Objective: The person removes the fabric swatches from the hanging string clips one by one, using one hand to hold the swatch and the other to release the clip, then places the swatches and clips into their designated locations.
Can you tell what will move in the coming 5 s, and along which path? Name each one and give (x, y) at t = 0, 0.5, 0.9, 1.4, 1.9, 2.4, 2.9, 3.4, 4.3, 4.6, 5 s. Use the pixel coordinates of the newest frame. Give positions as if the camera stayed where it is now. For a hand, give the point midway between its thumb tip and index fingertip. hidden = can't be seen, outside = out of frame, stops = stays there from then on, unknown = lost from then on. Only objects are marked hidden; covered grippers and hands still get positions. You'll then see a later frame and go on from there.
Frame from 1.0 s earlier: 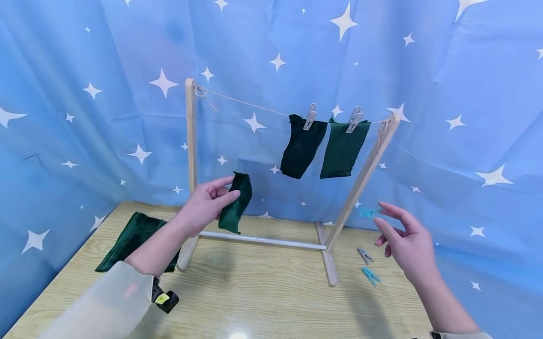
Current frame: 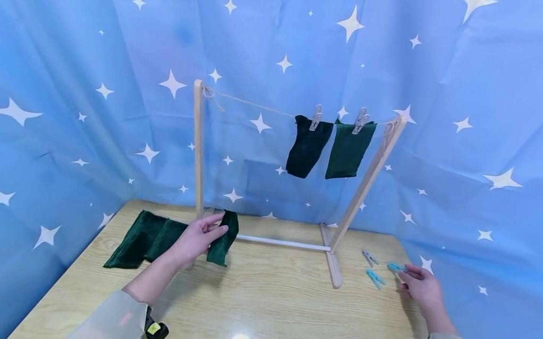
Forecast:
small dark green fabric swatch: (223, 238) (217, 250) (220, 263) (221, 266) (219, 263) (215, 265) (216, 263) (216, 262) (219, 273) stops
left hand: (233, 221) (228, 234) (231, 246) (230, 247) (221, 249) (220, 268) (219, 266) (219, 265) (235, 238) (248, 223) (274, 193)
right hand: (410, 269) (406, 274) (407, 274) (407, 276) (407, 276) (406, 275) (406, 274) (406, 274) (411, 246) (396, 223) (373, 185)

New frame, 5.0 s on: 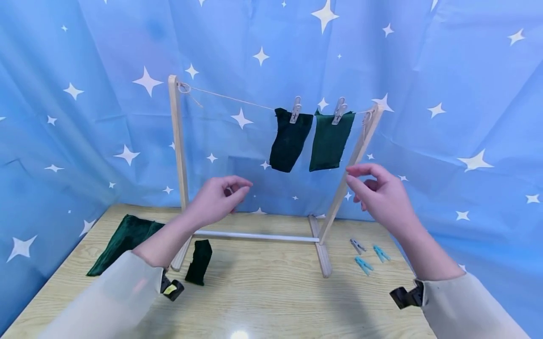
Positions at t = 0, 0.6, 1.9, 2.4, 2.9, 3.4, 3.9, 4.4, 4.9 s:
blackish green fabric swatch: (290, 140) (290, 140) (290, 146) (290, 130) (287, 146) (293, 165) (277, 195) (255, 234) (242, 250)
gray clothespin: (296, 110) (296, 110) (295, 116) (297, 116) (301, 115) (323, 110) (351, 174) (377, 228) (389, 267)
left hand: (258, 189) (282, 139) (294, 132) (290, 130) (293, 131) (291, 142) (277, 173) (257, 211) (244, 227)
right hand: (354, 175) (329, 136) (300, 103) (303, 107) (311, 106) (335, 105) (363, 173) (388, 226) (403, 264)

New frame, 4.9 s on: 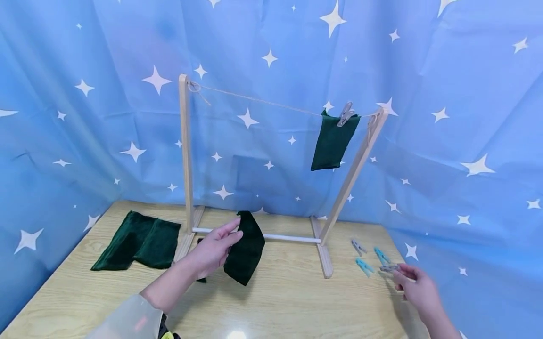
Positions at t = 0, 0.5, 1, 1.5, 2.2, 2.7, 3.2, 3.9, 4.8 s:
blackish green fabric swatch: (244, 249) (243, 253) (246, 264) (233, 272) (233, 270) (235, 268) (235, 268) (235, 269) (237, 273)
left hand: (248, 225) (247, 231) (247, 243) (234, 250) (243, 276) (243, 274) (243, 274) (243, 274) (285, 221)
right hand: (403, 267) (399, 279) (397, 278) (397, 279) (396, 278) (395, 276) (395, 276) (395, 276) (405, 193)

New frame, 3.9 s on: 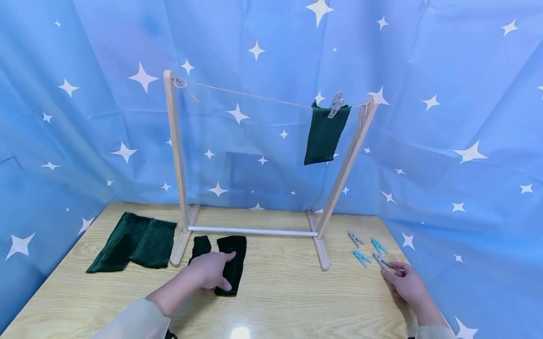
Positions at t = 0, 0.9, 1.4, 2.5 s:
left hand: (240, 271) (278, 216) (315, 139) (330, 120)
right hand: (392, 267) (398, 184) (367, 108) (348, 98)

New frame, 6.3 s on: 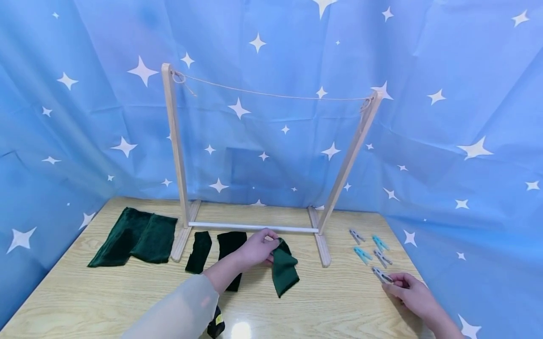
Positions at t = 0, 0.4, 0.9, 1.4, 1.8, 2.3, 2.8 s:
green rectangular fabric swatch: (284, 267) (279, 265) (278, 269) (277, 277) (276, 272) (275, 267) (275, 266)
left hand: (285, 242) (279, 242) (283, 271) stops

